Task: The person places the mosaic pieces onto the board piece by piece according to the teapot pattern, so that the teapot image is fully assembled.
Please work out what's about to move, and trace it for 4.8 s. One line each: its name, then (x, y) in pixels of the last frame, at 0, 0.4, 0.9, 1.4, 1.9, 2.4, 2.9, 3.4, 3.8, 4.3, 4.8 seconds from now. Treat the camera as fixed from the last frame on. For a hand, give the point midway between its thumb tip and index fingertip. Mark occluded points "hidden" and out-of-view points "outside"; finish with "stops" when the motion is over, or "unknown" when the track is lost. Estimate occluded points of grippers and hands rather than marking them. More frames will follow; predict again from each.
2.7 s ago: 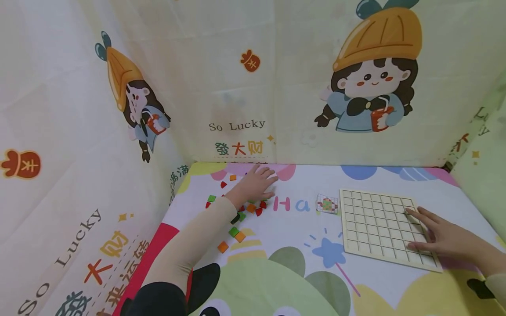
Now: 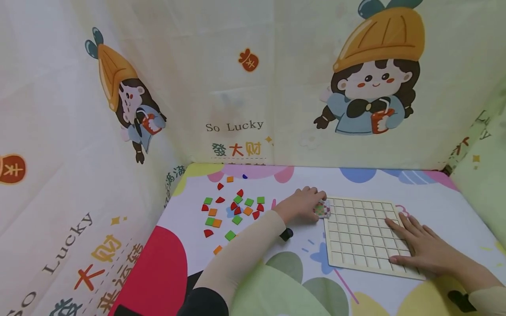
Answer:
wooden grid board: (369, 235) (360, 235) (346, 235) (342, 234) stops
teapot pattern card: (321, 210) (303, 212) (291, 216) stops
left hand: (323, 210) (305, 213) (292, 219) (289, 218) (268, 198) (253, 178) (246, 181) (242, 184) (243, 184) stops
right hand: (393, 239) (384, 239) (369, 239) (363, 239) unknown

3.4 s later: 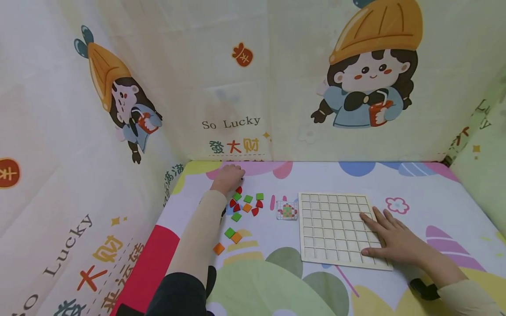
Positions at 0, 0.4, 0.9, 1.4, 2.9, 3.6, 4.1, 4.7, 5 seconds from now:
blue semicircle piece: hidden hidden hidden (245, 177) (309, 189) (329, 199) (336, 201) stops
left hand: (241, 181) (242, 181) (244, 181) (244, 179) (308, 190) (329, 200) (337, 201) stops

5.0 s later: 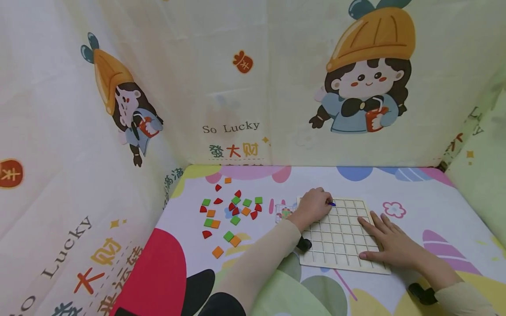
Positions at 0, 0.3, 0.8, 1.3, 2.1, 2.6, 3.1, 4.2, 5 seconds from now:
red quarter-circle piece: (236, 212) (236, 212) (236, 212) (236, 212) (236, 212) (236, 212) (236, 211) (247, 208) (258, 203)
left hand: (334, 205) (333, 205) (324, 205) (303, 207) (242, 206) (236, 212) (237, 215) (250, 213) (261, 207)

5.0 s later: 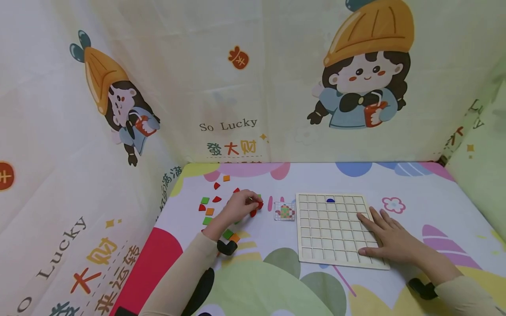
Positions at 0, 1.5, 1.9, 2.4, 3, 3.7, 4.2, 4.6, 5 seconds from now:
red quarter-circle piece: (256, 201) (289, 197) (299, 195) (309, 198) (322, 204) stops
left hand: (260, 205) (291, 198) (300, 195) (311, 196) (325, 203) (328, 203) (327, 210) stops

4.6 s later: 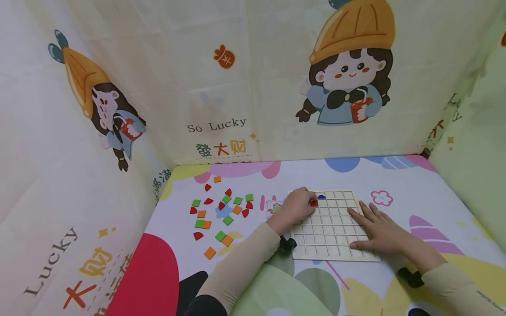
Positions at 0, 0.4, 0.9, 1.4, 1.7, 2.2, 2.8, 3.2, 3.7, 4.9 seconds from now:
orange square piece: (236, 209) (236, 209) (236, 209) hidden hidden hidden (240, 210) (248, 208) (265, 205) (315, 201)
left hand: (317, 206) (315, 208) (291, 207) (259, 207) (246, 209) (240, 214) (241, 214) (249, 211) (267, 207) (317, 203)

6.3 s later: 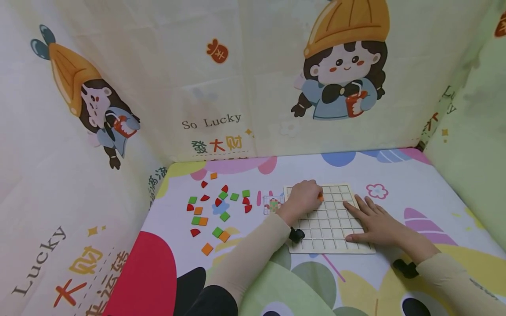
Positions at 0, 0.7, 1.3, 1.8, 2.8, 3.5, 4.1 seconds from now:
red quarter-circle piece: (246, 201) (246, 201) (246, 201) (246, 201) (246, 202) (254, 199) (271, 195)
left hand: (321, 200) (320, 210) (298, 204) (268, 200) (246, 205) (253, 202) (271, 199)

